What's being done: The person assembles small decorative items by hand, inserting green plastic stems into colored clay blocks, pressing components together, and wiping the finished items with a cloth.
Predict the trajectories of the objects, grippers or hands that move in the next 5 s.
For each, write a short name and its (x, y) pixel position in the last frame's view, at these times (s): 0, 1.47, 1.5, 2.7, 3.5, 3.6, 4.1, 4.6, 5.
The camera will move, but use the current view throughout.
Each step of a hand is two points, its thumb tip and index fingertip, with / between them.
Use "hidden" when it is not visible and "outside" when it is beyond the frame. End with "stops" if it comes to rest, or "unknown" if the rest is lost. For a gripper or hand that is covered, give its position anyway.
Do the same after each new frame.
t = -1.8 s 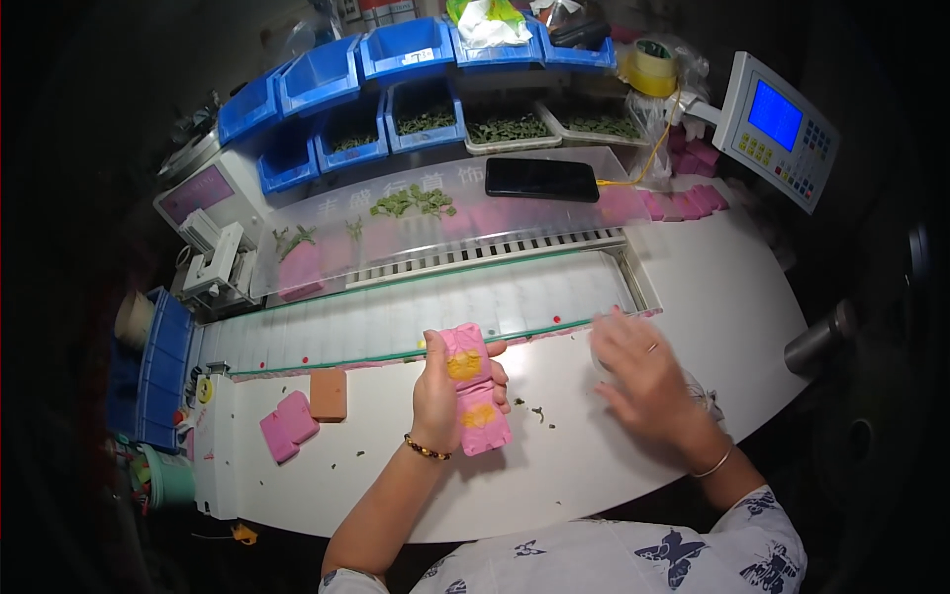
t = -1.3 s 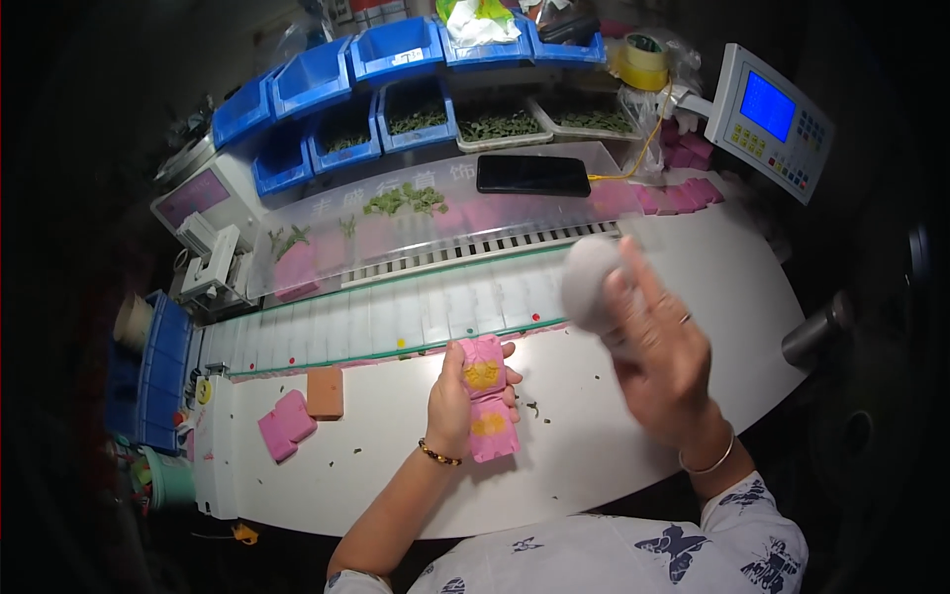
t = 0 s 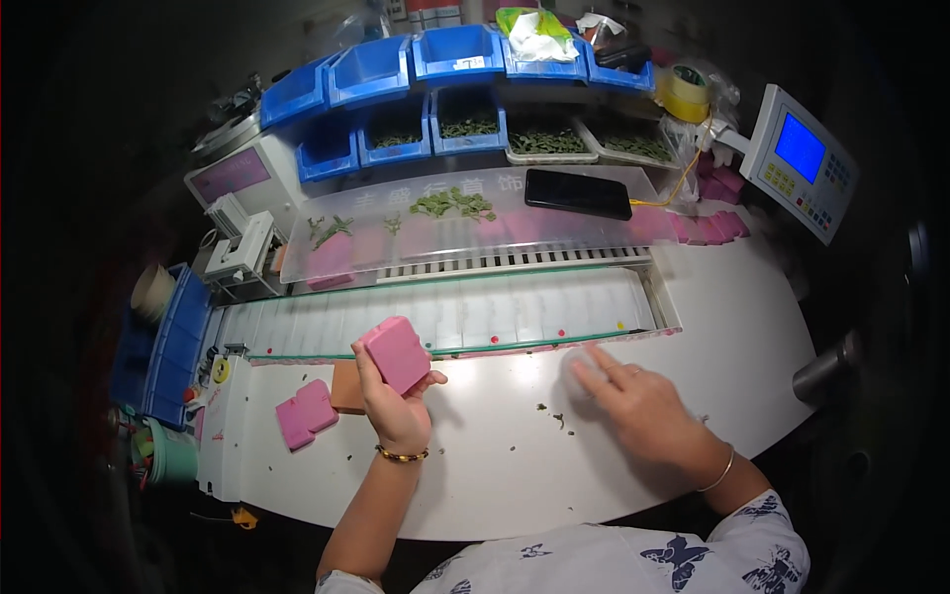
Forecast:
pink rubber mold block: (396, 353) (387, 315) (386, 315) (301, 303) stops
orange rubber mold block: (346, 386) hidden hidden (515, 385) (525, 359) (525, 364) (547, 392) (505, 409) (504, 413)
knotted beige cloth pouch: (586, 376) (657, 387) stops
green forked stem piece: hidden hidden hidden hidden (548, 360) (537, 369) (545, 390) (500, 398) (497, 409)
left hand: (350, 345)/(394, 328) (411, 333)/(386, 314) (401, 327)/(376, 309) (534, 418)/(519, 337) (525, 381)/(490, 318) (525, 381)/(497, 320) (512, 366)/(544, 360) (490, 360)/(522, 373) (480, 368)/(501, 381)
right hand: (613, 406)/(579, 369) (524, 437)/(509, 403) (526, 448)/(509, 418) (522, 420)/(519, 355) (565, 359)/(562, 310) (554, 374)/(546, 326) (561, 378)/(544, 348) (519, 419)/(517, 361) (517, 413)/(522, 407)

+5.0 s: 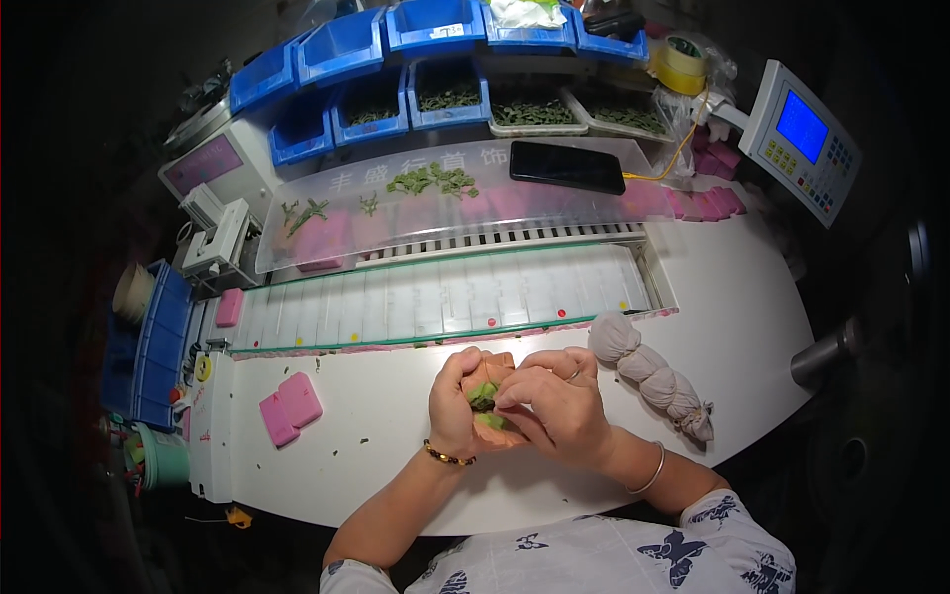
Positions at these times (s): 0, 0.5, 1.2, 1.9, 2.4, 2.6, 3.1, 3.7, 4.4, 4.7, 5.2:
orange rubber mold block: (493, 404) (510, 430) (509, 421) (512, 425) (518, 429) (518, 429) (514, 423) (517, 427) (501, 379) (431, 245) (501, 359)
green forked stem piece: (485, 401) (526, 347) (511, 356) (512, 356) (524, 365) (524, 365) (515, 353) (523, 361) (516, 319) (443, 189) hidden
left hand: (467, 356)/(489, 370) (511, 365)/(531, 366) (513, 374)/(520, 370) (513, 372)/(519, 372) (528, 383)/(531, 381) (527, 381)/(533, 380) (517, 373)/(513, 380) (527, 380)/(521, 385) (509, 336)/(503, 344) (438, 193)/(437, 192) (477, 318)/(510, 323)
right hand: (507, 404)/(511, 399) (547, 380)/(547, 375) (536, 392)/(540, 387) (536, 369)/(530, 352) (538, 373)/(521, 358) (540, 373)/(521, 359) (552, 346)/(526, 333) (539, 362)/(520, 345) (543, 351)/(534, 328) (539, 346)/(532, 322) (517, 407)/(495, 383)

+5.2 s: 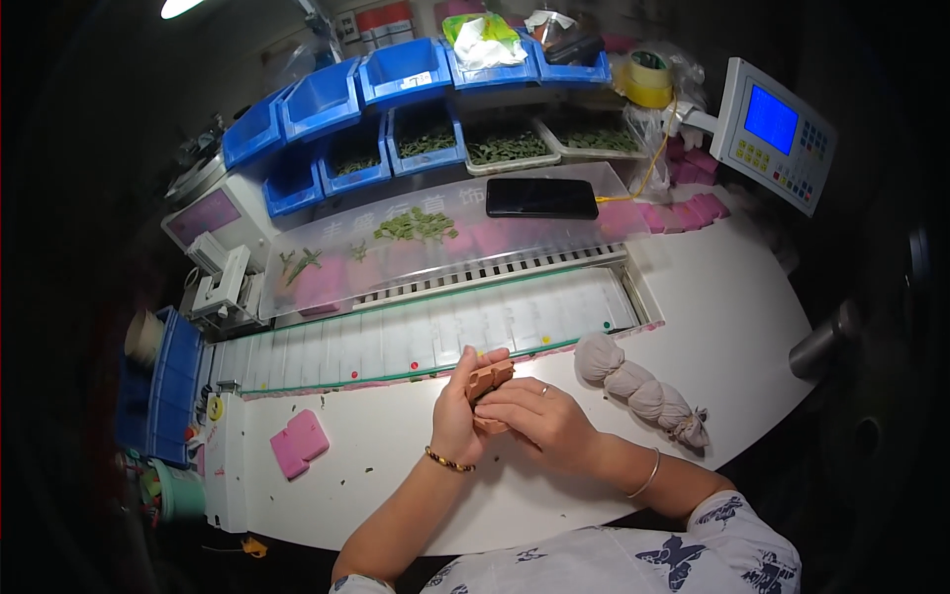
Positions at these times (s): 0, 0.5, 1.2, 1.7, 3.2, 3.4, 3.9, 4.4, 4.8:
orange rubber mold block: (490, 386) (476, 405) (500, 421) (455, 388) (457, 419) (470, 395) (346, 346) (289, 349) (289, 349)
knotted beige cloth pouch: (640, 389) (640, 389) (549, 375) (495, 417) (631, 403) stops
pink rubber mold block: (307, 435) (307, 435) (307, 435) (307, 435) (307, 435) (307, 435) (307, 435) (302, 423) (380, 442)
left hand: (465, 350)/(498, 352) (442, 350)/(503, 351) (464, 357)/(513, 355) (431, 361)/(486, 349) (480, 415)/(472, 398) (508, 420)/(469, 397) (378, 347)/(354, 337) (323, 412)/(288, 408) (403, 448)/(376, 423)
right hand: (508, 430)/(483, 409) (528, 468)/(497, 453) (577, 403)/(534, 367) (537, 440)/(488, 411) (501, 422)/(507, 399) (510, 385)/(518, 369) (515, 404)/(507, 365) (522, 415)/(508, 384) (501, 443)/(482, 410)

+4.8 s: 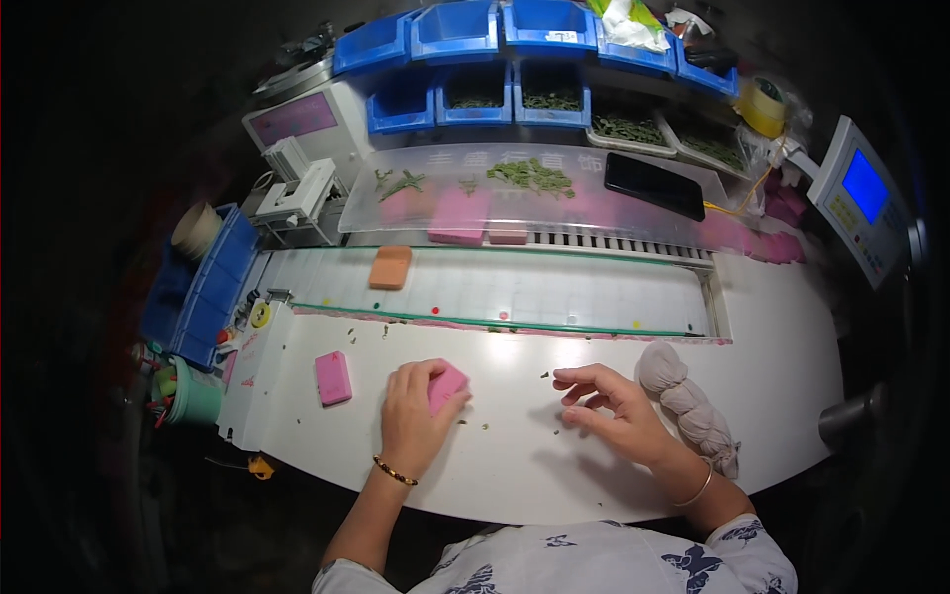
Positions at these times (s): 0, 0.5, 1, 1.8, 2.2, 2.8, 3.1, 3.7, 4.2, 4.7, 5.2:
pink rubber mold block: (445, 386) (595, 369) (582, 360) (602, 351) (581, 389) (566, 398) (554, 380) (579, 416) (579, 408) (583, 407) (576, 400)
green forked stem piece: hidden hidden hidden (609, 345) (574, 385) (556, 400) (547, 406) (590, 359) (584, 365) (583, 370) (577, 358)
left hand: (459, 398)/(439, 366) (591, 416)/(610, 318) (587, 407)/(590, 322) (595, 391)/(581, 339) (571, 351)/(585, 362) (551, 348)/(563, 369) (537, 338)/(550, 361) (586, 376)/(595, 375) (584, 380)/(582, 375) (585, 381)/(583, 377) (579, 370)/(577, 363)
right hand: (570, 415)/(559, 377) (586, 404)/(599, 341) (578, 395)/(592, 339) (628, 347)/(621, 310) (587, 394)/(576, 349) (572, 397)/(580, 380) (559, 424)/(562, 416) (602, 394)/(607, 384) (603, 380)/(602, 384) (610, 373)/(599, 377) (594, 382)/(596, 378)

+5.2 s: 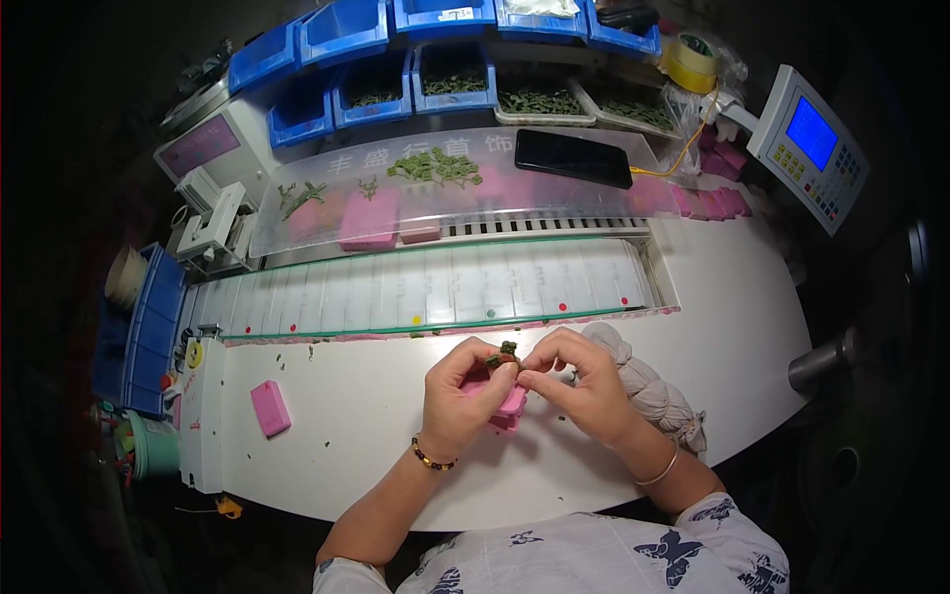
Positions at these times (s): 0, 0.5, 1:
left hand: (509, 367)/(506, 361) (511, 372)/(511, 369) (520, 377)/(517, 382)
right hand: (527, 378)/(529, 373) (552, 345)/(555, 385) (531, 372)/(529, 361)

